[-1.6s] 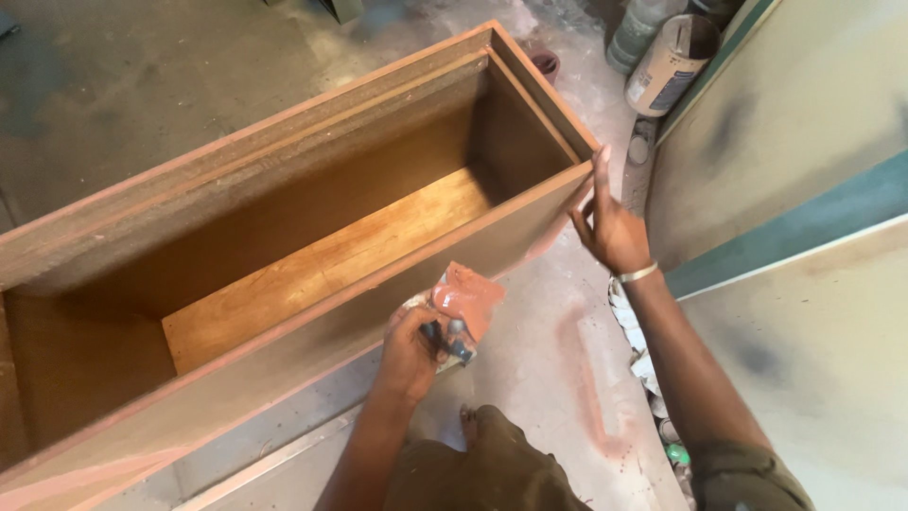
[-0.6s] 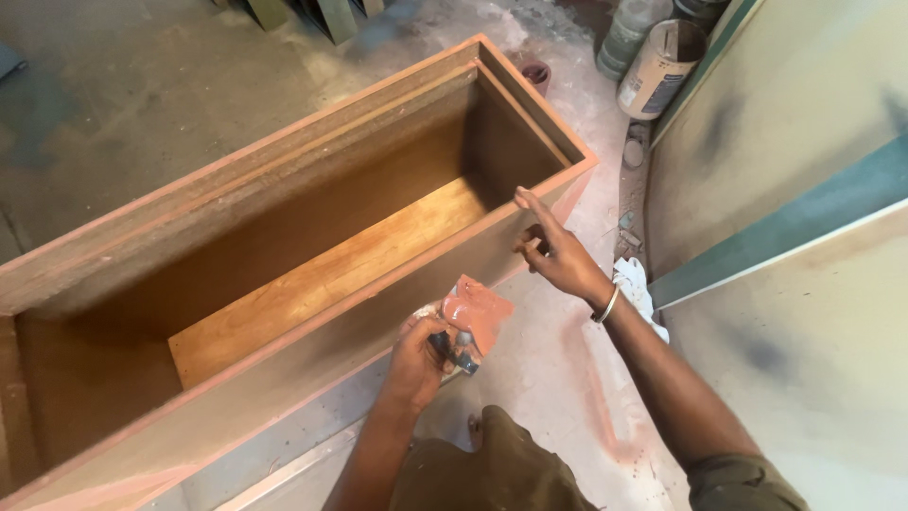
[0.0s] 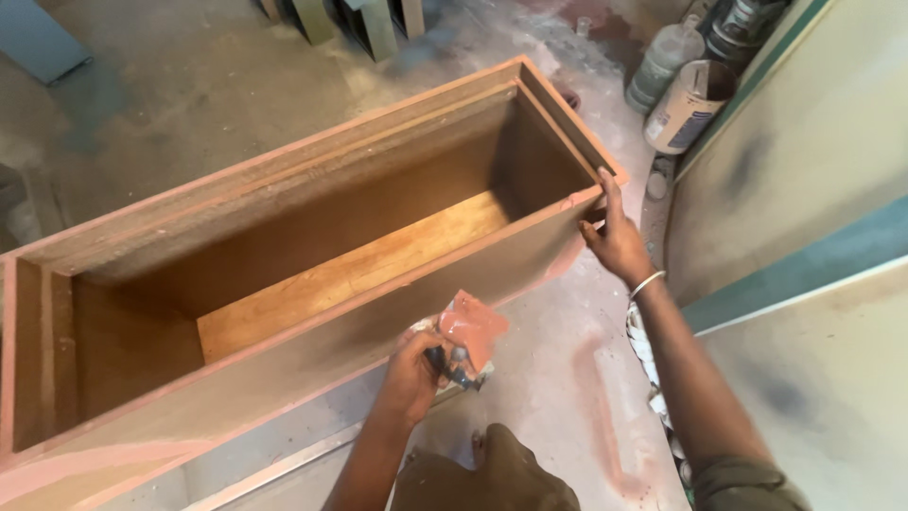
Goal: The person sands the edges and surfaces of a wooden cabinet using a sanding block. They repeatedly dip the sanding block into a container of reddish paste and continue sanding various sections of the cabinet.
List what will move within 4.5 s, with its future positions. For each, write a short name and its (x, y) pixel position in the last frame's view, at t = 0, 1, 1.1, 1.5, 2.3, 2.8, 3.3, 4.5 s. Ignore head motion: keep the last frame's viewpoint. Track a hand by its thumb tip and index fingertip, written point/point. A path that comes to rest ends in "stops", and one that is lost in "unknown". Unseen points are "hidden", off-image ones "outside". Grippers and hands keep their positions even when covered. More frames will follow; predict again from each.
metal putty scraper coated with reddish paste: (468, 336) (425, 358) (414, 359) (380, 383) (284, 455) (280, 473) (184, 503) (415, 474)
left hand: (436, 334)/(450, 326) (394, 367)/(403, 359) (384, 368)/(392, 362) (342, 397)/(358, 376) (246, 480)/(266, 451) (239, 493)/(256, 465) outside/(165, 501) (377, 464)/(403, 451)
right hand: (579, 230)/(607, 174) (491, 276)/(501, 227) (443, 308)/(451, 254) (452, 306)/(447, 261) (366, 332)/(374, 284) (368, 335)/(372, 286) (289, 397)/(285, 352) (477, 463)/(427, 421)

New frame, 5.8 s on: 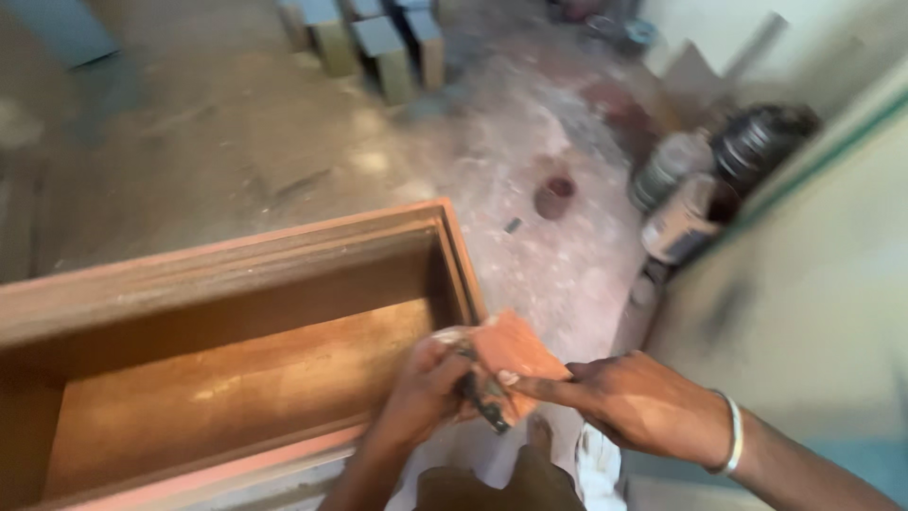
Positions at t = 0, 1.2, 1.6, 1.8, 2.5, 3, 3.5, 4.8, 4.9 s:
metal putty scraper coated with reddish paste: (511, 369) (495, 235) (499, 253) (503, 260) (509, 285) (515, 339) (512, 373) (422, 96) (402, 106)
left hand: (471, 356)/(484, 359) (498, 265)/(496, 250) (501, 282)/(497, 265) (502, 290)/(493, 268) (509, 319)/(496, 295) (517, 374)/(501, 347) (520, 409)/(499, 388) (420, 116)/(420, 108) (404, 124)/(400, 116)
right hand: (592, 412)/(519, 374) (483, 172)/(455, 147) (484, 188)/(450, 151) (490, 192)/(455, 152) (490, 186)/(463, 139) (530, 270)/(499, 235) (528, 271)/(500, 232) (465, 60)/(434, 76) (437, 52)/(409, 71)

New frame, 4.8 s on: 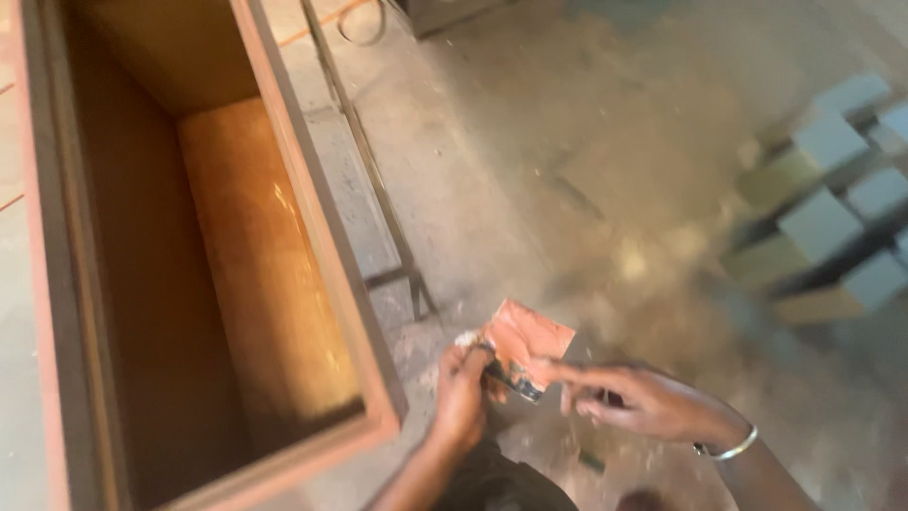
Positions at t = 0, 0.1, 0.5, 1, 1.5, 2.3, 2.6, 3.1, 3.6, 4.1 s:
metal putty scraper coated with reddish paste: (525, 348) (512, 320) (507, 219) (437, 71) outside outside outside outside outside outside
left hand: (488, 348)/(504, 347) (483, 327)/(497, 320) (475, 224)/(484, 206) (409, 76)/(415, 60) outside outside outside outside outside outside
right hand: (591, 413)/(543, 362) (593, 363)/(547, 323) (538, 189)/(495, 174) (468, 47)/(432, 32) outside outside outside outside outside outside

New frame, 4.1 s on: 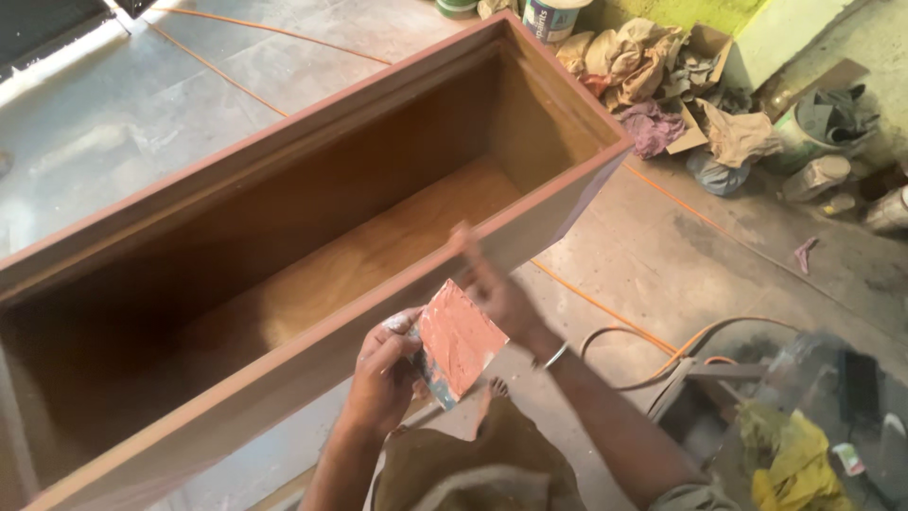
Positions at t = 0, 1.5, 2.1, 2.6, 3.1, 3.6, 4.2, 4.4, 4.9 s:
metal putty scraper coated with reddish paste: (458, 342) (355, 401) (270, 487) outside outside outside outside outside outside
left hand: (411, 345)/(437, 316) (309, 416)/(341, 387) (222, 506)/(266, 457) outside outside outside outside outside outside
right hand: (466, 290)/(470, 227) (432, 443)/(394, 393) (458, 296)/(459, 241) (297, 430)/(280, 371) (340, 411)/(350, 354) (191, 510)/(194, 460) (158, 482)/(159, 425) outside/(17, 482) (127, 461)/(98, 411)

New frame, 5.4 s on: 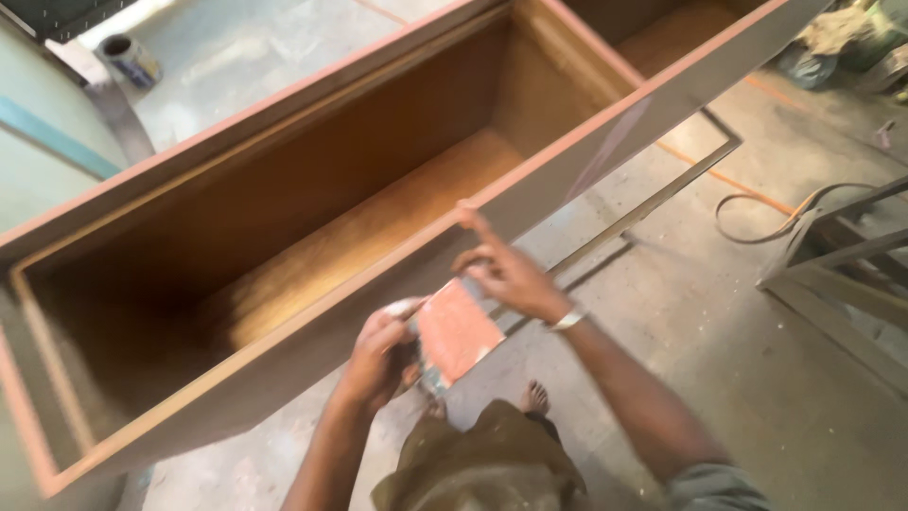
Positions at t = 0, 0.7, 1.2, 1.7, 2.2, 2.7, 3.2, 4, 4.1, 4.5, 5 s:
metal putty scraper coated with reddish paste: (455, 335) (522, 371) (495, 313) (441, 330) (430, 358) (391, 400) (293, 393) (111, 361) (119, 353) (178, 462) outside
left hand: (412, 335)/(440, 306) (499, 329)/(514, 331) (455, 306)/(482, 291) (399, 336)/(424, 303) (386, 358)/(418, 328) (342, 385)/(385, 360) (235, 393)/(284, 348) (49, 377)/(111, 323) (57, 371)/(117, 320) (142, 395)/(198, 395) outside
right hand: (478, 271)/(470, 205) (578, 412)/(525, 329) (574, 376)/(527, 314) (533, 239)/(540, 182) (477, 265)/(490, 212) (476, 293)/(491, 238) (382, 332)/(398, 274) (340, 342)/(356, 286) (332, 358)/(349, 302) outside/(181, 455) outside

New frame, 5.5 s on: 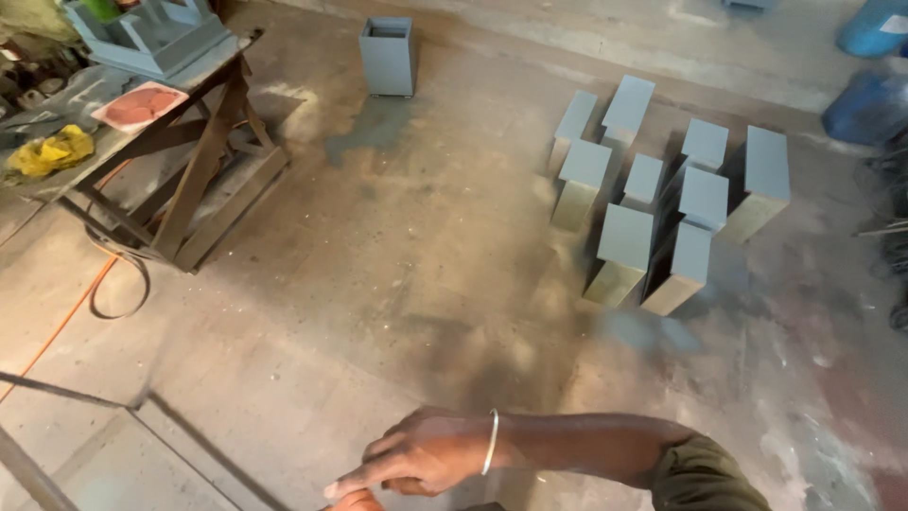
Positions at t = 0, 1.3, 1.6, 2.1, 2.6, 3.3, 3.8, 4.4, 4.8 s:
metal putty scraper coated with reddish paste: (357, 502) hidden (187, 205) (158, 152) (128, 114) (161, 102) (194, 134) (183, 149) (198, 159)
left hand: (366, 451)/(387, 435) (208, 203)/(227, 202) (193, 184)/(210, 182) (138, 149)/(158, 143) (110, 116)/(128, 110) (143, 108)/(151, 106) (184, 161)/(189, 170) (172, 167)/(173, 160) (170, 156)/(167, 154)
right hand: (391, 486)/(328, 491) (231, 254)/(225, 256) (205, 173)/(170, 153) (190, 124)/(153, 116) (142, 110)/(133, 91) (186, 105)/(183, 100) (198, 132)/(201, 131) (183, 150)/(184, 151) (193, 163)/(196, 164)

